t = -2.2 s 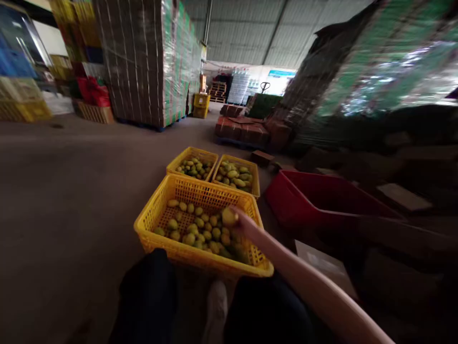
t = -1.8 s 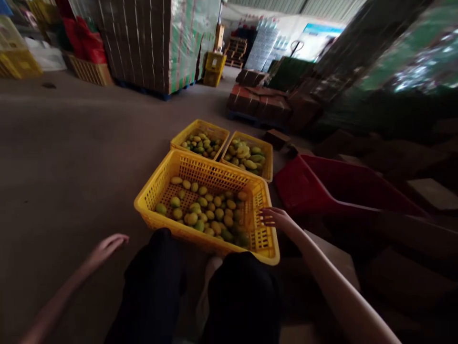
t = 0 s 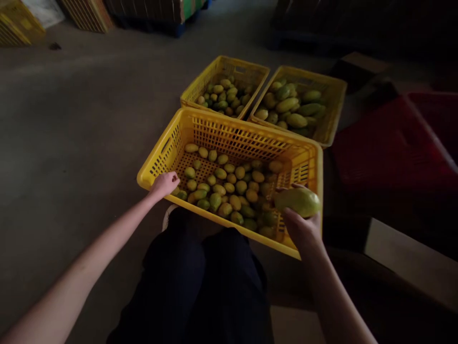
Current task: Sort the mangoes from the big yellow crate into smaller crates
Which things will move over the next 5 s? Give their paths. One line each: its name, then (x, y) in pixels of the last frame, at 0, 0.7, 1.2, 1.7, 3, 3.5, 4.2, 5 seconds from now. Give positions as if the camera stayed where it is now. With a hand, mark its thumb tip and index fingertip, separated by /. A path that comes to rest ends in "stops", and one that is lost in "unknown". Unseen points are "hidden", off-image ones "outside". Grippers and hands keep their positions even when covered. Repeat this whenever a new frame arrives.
large yellow-green mango: (298, 202) (267, 214) (262, 215) hidden hidden (317, 193) (330, 202) (321, 176)
small yellow-green mango: hidden hidden (210, 175) (202, 119) (214, 179) (209, 166) (230, 176) (217, 155)
left hand: (177, 180)/(177, 182) (217, 177)/(212, 181) (206, 172)/(205, 171) (191, 112)/(214, 105) (213, 139)/(228, 158) (202, 144)/(211, 140) (222, 135)/(238, 149) (207, 143)/(224, 138)
right hand: (276, 203)/(285, 186) (256, 216)/(268, 204) (252, 216)/(262, 203) unknown

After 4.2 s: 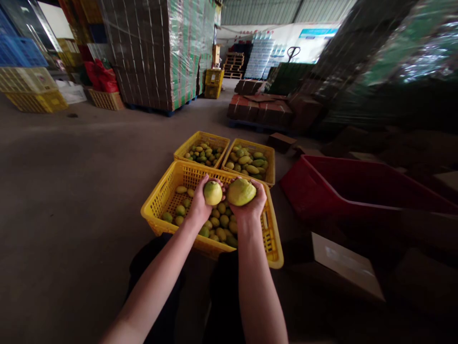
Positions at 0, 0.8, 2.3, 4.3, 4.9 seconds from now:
large yellow-green mango: (241, 192) (238, 185) (232, 187) (222, 191) (225, 189)
small yellow-green mango: (213, 193) (205, 186) (207, 188) (200, 190) (204, 190)
left hand: (208, 174)/(215, 180) (200, 180)/(208, 177) (202, 182)/(210, 181) (194, 175)/(204, 172) (193, 175)/(205, 170)
right hand: (250, 180)/(243, 177) (248, 173)/(236, 175) (239, 177)/(228, 180) (238, 177)/(223, 179) (238, 179)/(227, 178)

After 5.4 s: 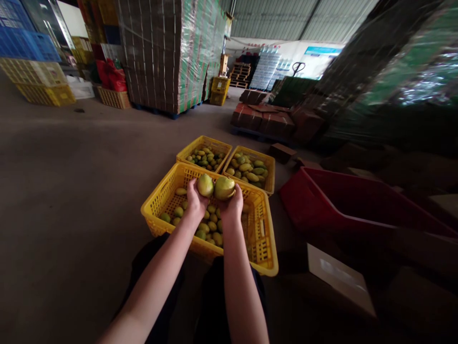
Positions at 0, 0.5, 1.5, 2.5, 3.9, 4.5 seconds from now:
large yellow-green mango: (225, 188) (228, 186) (231, 188) (240, 191) (228, 189) (228, 192)
small yellow-green mango: (205, 184) (203, 181) (203, 186) (208, 189) (193, 188) (203, 192)
left hand: (196, 178)/(204, 175) (196, 176)/(204, 173) (197, 176)/(198, 178) (203, 183)/(215, 182) (188, 180)/(193, 182) (200, 183)/(203, 185)
right hand: (234, 183)/(228, 181) (239, 181)/(232, 179) (240, 178)/(235, 179) (249, 185)/(237, 183) (240, 179)/(231, 182) (237, 187)/(233, 186)

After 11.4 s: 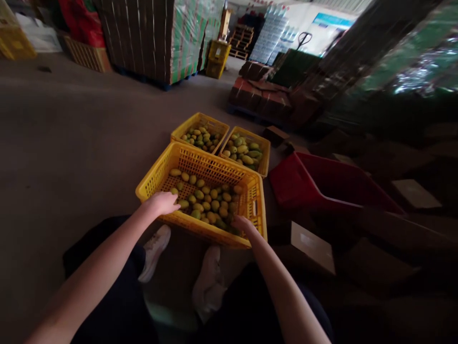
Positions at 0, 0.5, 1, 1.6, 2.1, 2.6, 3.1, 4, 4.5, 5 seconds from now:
green mottled mango: hidden hidden hidden (186, 170) (187, 156) (192, 158) (207, 161) (231, 170) (226, 167) (213, 175)
ridged yellow-green mango: hidden hidden hidden hidden hidden (204, 184) (257, 168) (256, 179) (248, 177) (233, 183)
left hand: (180, 206)/(176, 204) (184, 197)/(179, 195) (205, 185)/(202, 184) (177, 156)/(184, 161) (183, 146)/(186, 149) (189, 149)/(192, 150) (196, 151)/(206, 156) (247, 186)/(233, 160) (239, 181)/(222, 155) (207, 159)/(214, 168)

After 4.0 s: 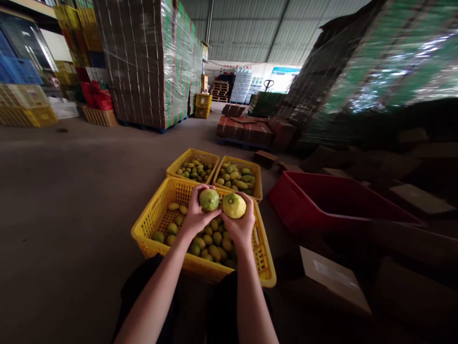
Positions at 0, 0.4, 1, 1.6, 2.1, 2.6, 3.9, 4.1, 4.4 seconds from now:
green mottled mango: (209, 200) (204, 198) (200, 206) (193, 201) (194, 202) (196, 204) (184, 202) stops
ridged yellow-green mango: (234, 205) (226, 204) (218, 211) (216, 207) (220, 209) hidden (220, 210) stops
left hand: (224, 213)/(209, 190) (216, 209)/(200, 188) (193, 191)/(200, 199) (186, 192)/(196, 192) (189, 198)/(193, 191) (188, 201)/(196, 198) (180, 197)/(185, 191) stops
right hand: (221, 208)/(235, 194) (211, 208)/(230, 195) (222, 199)/(213, 206) (221, 197)/(213, 198) (227, 199)/(221, 200) unknown

